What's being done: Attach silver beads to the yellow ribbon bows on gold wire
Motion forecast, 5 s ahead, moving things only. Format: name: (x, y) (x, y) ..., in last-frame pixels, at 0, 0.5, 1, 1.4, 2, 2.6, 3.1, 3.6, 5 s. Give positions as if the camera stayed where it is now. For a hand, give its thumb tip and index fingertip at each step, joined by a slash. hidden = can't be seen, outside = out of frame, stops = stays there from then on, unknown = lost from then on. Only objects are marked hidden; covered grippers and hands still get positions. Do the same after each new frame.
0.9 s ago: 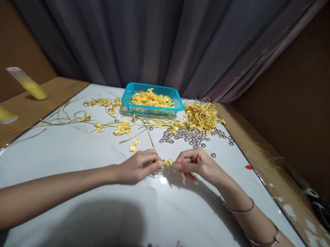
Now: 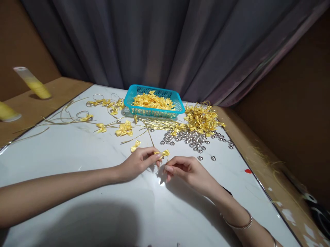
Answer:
yellow ribbon bow with gold wire loop and silver bead: (163, 154) (165, 159) (165, 159) (165, 159) (165, 159) (165, 159) (167, 164) (168, 168) (168, 176)
sewing needle with yellow thread: (165, 165) (171, 163) (176, 161) (173, 164) (173, 164) (174, 163) (174, 167) (177, 169) hidden
left hand: (162, 154)/(160, 164) (162, 161)/(162, 169) (162, 159)/(161, 168) (162, 160)/(161, 170) (162, 160)/(161, 169) (163, 160)/(161, 169) (164, 166)/(162, 174) (164, 169)/(161, 178) (165, 176)/(161, 185)
right hand: (165, 167)/(163, 174) (161, 173)/(165, 184) (184, 165)/(181, 174) (179, 167)/(176, 176) (180, 168)/(177, 176) (179, 167)/(177, 176) (176, 170)/(179, 178) (177, 170)/(182, 177) (178, 172)/(182, 179)

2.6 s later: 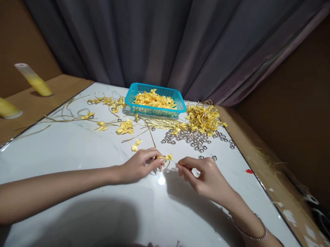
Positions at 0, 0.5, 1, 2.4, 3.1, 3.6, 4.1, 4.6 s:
yellow ribbon bow with gold wire loop and silver bead: (166, 158) (168, 163) (169, 167) (169, 175) (164, 152) (161, 149) (162, 150) (164, 154)
sewing needle with yellow thread: (175, 163) (175, 166) (178, 168) hidden hidden (156, 177) (167, 166) (177, 156)
left hand: (164, 159)/(162, 168) (165, 165)/(163, 173) (165, 168)/(162, 177) (166, 175)/(162, 183) (162, 154)/(161, 163) (160, 150)/(160, 159) (160, 152)/(160, 161) (160, 156)/(161, 165)
right hand: (180, 166)/(178, 176) (177, 169)/(180, 177) (179, 169)/(183, 176) (179, 171)/(183, 179) (165, 178)/(166, 185) (156, 178)/(164, 189) (151, 183)/(161, 189) (188, 159)/(184, 167)

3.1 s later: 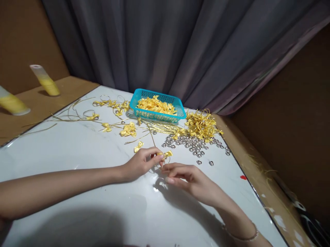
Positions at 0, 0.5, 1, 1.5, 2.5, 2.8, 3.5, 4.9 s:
yellow ribbon bow with gold wire loop and silver bead: (166, 155) (163, 152) (164, 152) (166, 156) (167, 158) (167, 159) (170, 165) (165, 153)
sewing needle with yellow thread: hidden (159, 178) (169, 167) (178, 159) (174, 163) (174, 163) (178, 166) hidden
left hand: (164, 156)/(162, 165) (163, 153)/(162, 161) (163, 154)/(162, 163) (162, 158)/(163, 166) (163, 160)/(163, 168) (164, 161)/(163, 169) (165, 166)/(164, 175) (162, 154)/(162, 161)
right hand: (168, 178)/(168, 185) (159, 178)/(166, 189) (155, 183)/(163, 189) (188, 162)/(184, 169) (186, 168)/(180, 176) (184, 168)/(182, 177) (179, 167)/(183, 175) (160, 169)/(165, 179)

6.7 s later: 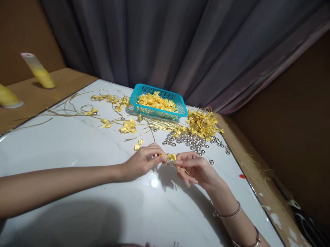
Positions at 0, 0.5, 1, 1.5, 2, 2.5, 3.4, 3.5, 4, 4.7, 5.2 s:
yellow ribbon bow with gold wire loop and silver bead: (170, 157) (167, 151) (166, 146) (166, 148) (167, 151) (168, 153) (171, 161) (170, 158) (166, 146) stops
left hand: (167, 157)/(167, 165) (164, 151)/(164, 161) (162, 147)/(163, 155) (163, 148)/(163, 157) (164, 151)/(164, 161) (164, 154)/(164, 163) (167, 160)/(166, 170) (166, 158)/(166, 167) (163, 147)/(163, 156) stops
right hand: (177, 164)/(178, 171) (184, 158)/(182, 166) (162, 170)/(165, 182) (173, 161)/(175, 171) (175, 159)/(177, 171) (175, 158)/(177, 170) (177, 166)/(180, 173) (176, 166)/(178, 176) (188, 160)/(188, 167) (155, 169)/(159, 181) (159, 174)/(161, 185)

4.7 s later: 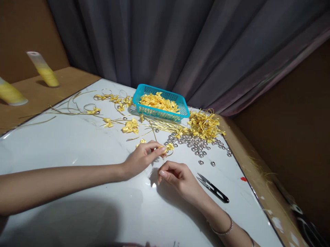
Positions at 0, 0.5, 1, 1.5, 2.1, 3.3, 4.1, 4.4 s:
yellow ribbon bow with gold wire loop and silver bead: (168, 148) (168, 147) (157, 132) (158, 131) (174, 163) (172, 160) stops
left hand: (166, 148)/(165, 158) (166, 149)/(165, 158) (158, 129)/(158, 136) (159, 129)/(158, 137) (172, 161)/(168, 170) (172, 160)/(167, 168) stops
right hand: (158, 170)/(161, 182) (162, 175)/(163, 186) (195, 218)/(187, 235) unknown

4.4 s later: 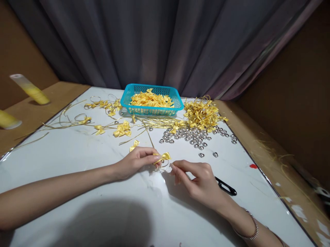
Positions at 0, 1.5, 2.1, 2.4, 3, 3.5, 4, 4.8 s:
yellow ribbon bow with gold wire loop and silver bead: (163, 158) (163, 157) (164, 157) (164, 158) (164, 159) (164, 164) (164, 167) (165, 162)
left hand: (162, 156)/(161, 166) (160, 156)/(159, 163) (161, 156)/(160, 164) (160, 156)/(159, 164) (161, 158)/(159, 166) (161, 163)/(159, 170) (162, 165)/(159, 174) (162, 161)/(161, 170)
right hand: (176, 167)/(171, 174) (175, 165)/(170, 173) (175, 165)/(169, 172) (174, 165)/(169, 173) (173, 165)/(171, 176) (174, 169)/(174, 181) (173, 170)/(177, 184) (172, 166)/(172, 177)

